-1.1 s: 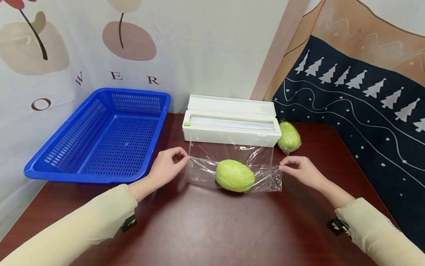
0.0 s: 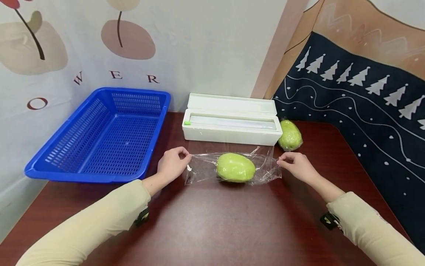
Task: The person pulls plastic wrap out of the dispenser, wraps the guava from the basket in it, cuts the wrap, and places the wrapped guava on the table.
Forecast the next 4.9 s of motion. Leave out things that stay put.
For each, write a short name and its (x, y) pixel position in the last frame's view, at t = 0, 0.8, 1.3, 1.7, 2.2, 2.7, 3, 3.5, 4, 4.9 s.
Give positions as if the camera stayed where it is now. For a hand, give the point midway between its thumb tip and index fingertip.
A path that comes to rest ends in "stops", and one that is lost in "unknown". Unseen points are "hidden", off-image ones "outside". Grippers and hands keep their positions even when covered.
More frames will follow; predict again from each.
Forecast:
green guava: (236, 168) (234, 164) (235, 163) (236, 163) (235, 161) (235, 156) (235, 152) (235, 149) (235, 147) (235, 144)
clear plastic wrap sheet: (234, 165) (232, 162) (233, 160) (234, 160) (233, 158) (235, 154) (235, 151) (235, 149) stops
left hand: (184, 157) (187, 148) (224, 166) (224, 163) (223, 160) (224, 155) (221, 151) (220, 147) stops
right hand: (273, 163) (235, 169) (237, 164) (239, 164) (238, 164) (241, 157) (240, 155) (240, 152) (241, 151) (244, 148)

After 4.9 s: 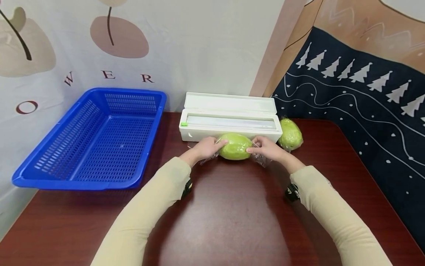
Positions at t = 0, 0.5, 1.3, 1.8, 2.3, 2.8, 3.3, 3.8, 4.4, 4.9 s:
left hand: (218, 146) (219, 142) (218, 147) (218, 149) (190, 126) (179, 120) (182, 121) stops
right hand: (243, 148) (241, 152) (240, 151) (239, 152) (242, 135) (234, 133) (207, 120) (187, 118) (180, 123) (181, 124)

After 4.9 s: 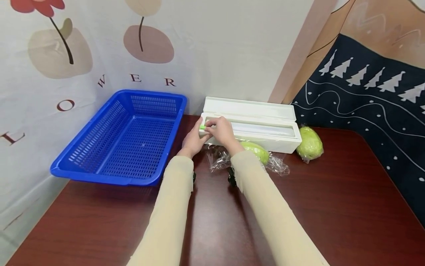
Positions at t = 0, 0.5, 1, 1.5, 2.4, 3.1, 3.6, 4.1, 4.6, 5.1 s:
small green cutter slider: (203, 127) (204, 127) (204, 127) (206, 127) (211, 128) (217, 129) (223, 129) (228, 130) (244, 132) (248, 132)
right hand: (199, 127) (200, 127) (201, 128) (204, 129) (207, 129) (214, 129) (219, 130) (226, 131) (241, 133) (246, 133)

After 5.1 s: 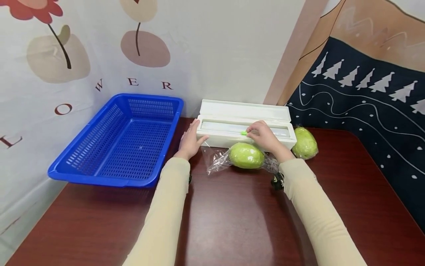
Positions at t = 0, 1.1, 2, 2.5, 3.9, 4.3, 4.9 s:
green guava: (246, 156) (246, 156) (246, 156) (246, 156) (246, 156) (251, 176) (248, 171)
clear plastic wrap sheet: (244, 157) (244, 157) (244, 157) (245, 157) (245, 158) (249, 173) (256, 171)
small green cutter slider: (244, 133) (274, 135) (292, 136) stops
right hand: (242, 134) (273, 136) (296, 136) (282, 142) (276, 154) (275, 154) unknown

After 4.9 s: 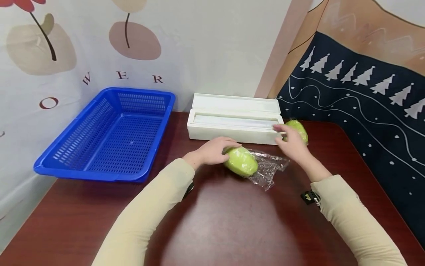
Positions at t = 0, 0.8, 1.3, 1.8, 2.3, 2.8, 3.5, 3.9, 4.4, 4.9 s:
clear plastic wrap sheet: (248, 163) (242, 158) (246, 156) (243, 156) (238, 154) stops
left hand: (229, 151) (235, 157) (233, 153) (234, 153) (230, 148) (209, 158) (222, 137) (219, 130) (227, 152) (226, 153)

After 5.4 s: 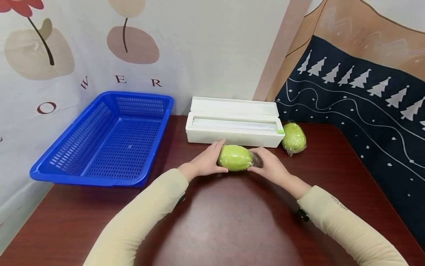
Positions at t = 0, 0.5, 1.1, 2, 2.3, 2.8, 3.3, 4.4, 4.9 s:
green guava: (236, 158) (237, 158) (236, 161) (237, 164) (237, 165) (234, 164) (236, 164) (256, 151) (270, 136)
clear plastic wrap sheet: (238, 158) (237, 158) (237, 161) (237, 164) (237, 165) (234, 164) (236, 164) (256, 151) (270, 137)
left hand: (221, 155) (219, 159) (220, 157) (224, 158) (222, 164) (221, 163) (225, 164) (244, 149) (258, 135)
right hand: (243, 159) (244, 158) (242, 160) (245, 155) (247, 154) (236, 162) (237, 162) (258, 148) (275, 131)

